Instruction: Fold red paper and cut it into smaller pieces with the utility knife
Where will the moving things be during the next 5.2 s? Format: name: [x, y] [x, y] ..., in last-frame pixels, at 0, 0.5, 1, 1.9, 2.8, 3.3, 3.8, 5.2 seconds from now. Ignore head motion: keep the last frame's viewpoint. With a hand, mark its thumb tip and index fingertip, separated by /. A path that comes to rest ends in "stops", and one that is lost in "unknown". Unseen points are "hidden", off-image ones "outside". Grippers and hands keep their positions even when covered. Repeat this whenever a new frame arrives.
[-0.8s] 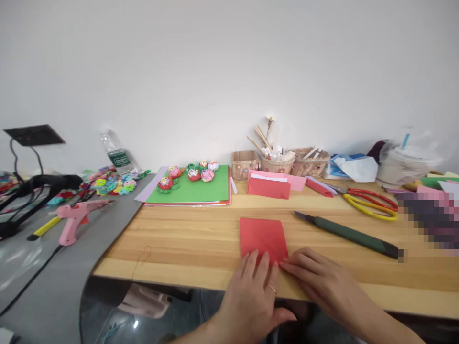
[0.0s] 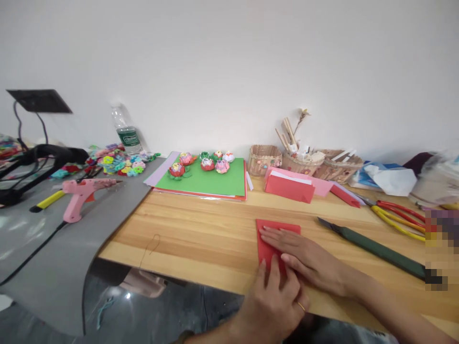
folded red paper: [278, 245] [280, 249] [277, 248] [281, 250] [275, 261] [273, 257] [273, 259] [273, 255]
dark green utility knife: [377, 249] [377, 249] [377, 249] [377, 249] [361, 245] [377, 330] [359, 327] [347, 309]
left hand: [301, 290]/[297, 281] [298, 289]/[298, 278] [300, 291]/[297, 281] [295, 294]/[296, 277] [303, 267]/[300, 243] [300, 293]/[300, 246] [297, 280]/[300, 251] [296, 285]/[293, 251]
right hand: [280, 257]/[261, 236] [272, 240]/[258, 219] [265, 237]/[256, 218] [264, 227]/[258, 209] [369, 255]/[364, 238] outside/[386, 319] outside/[361, 319] outside/[352, 302]

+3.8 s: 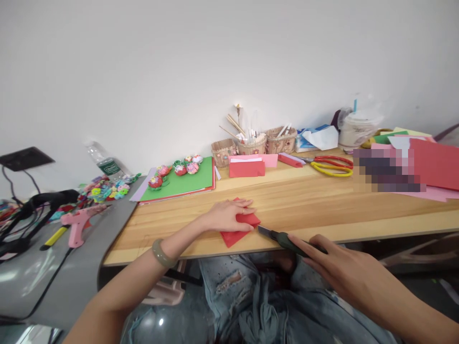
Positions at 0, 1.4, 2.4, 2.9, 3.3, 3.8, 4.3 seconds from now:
folded red paper: [236, 223] [236, 220] [237, 218] [238, 219] [238, 218] [232, 208] [230, 205]
dark green utility knife: [293, 245] [289, 238] [279, 224] [267, 210] [261, 203] [281, 200] [282, 225]
left hand: [252, 230]/[256, 211] [252, 234]/[252, 213] [252, 232]/[242, 205] [253, 233]/[240, 204] [253, 233]/[241, 204] [224, 218]/[240, 218] [233, 217]/[237, 209]
right hand: [317, 258]/[290, 238] [313, 253]/[288, 231] [292, 234]/[277, 216] [276, 218]/[266, 206] [266, 208]/[258, 197] [286, 206]/[277, 194] [294, 234]/[279, 218]

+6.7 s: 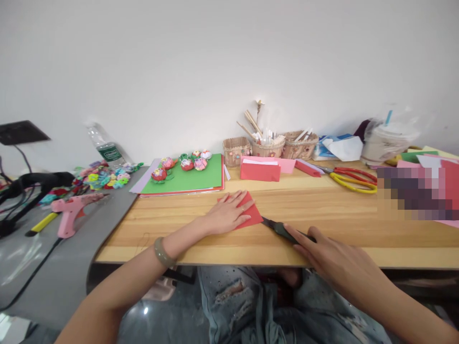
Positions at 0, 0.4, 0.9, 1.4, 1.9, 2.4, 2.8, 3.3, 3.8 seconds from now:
dark green utility knife: [290, 235] [277, 213] [273, 198] [300, 236] [294, 246] [292, 240] [292, 240] [284, 237] [284, 239]
right hand: [303, 246]/[289, 225] [282, 218]/[273, 205] [277, 202]/[270, 191] [320, 253]/[300, 231] [316, 259]/[295, 238] [309, 252]/[291, 231] [309, 253]/[291, 232] [301, 250]/[284, 227] [315, 260]/[288, 231]

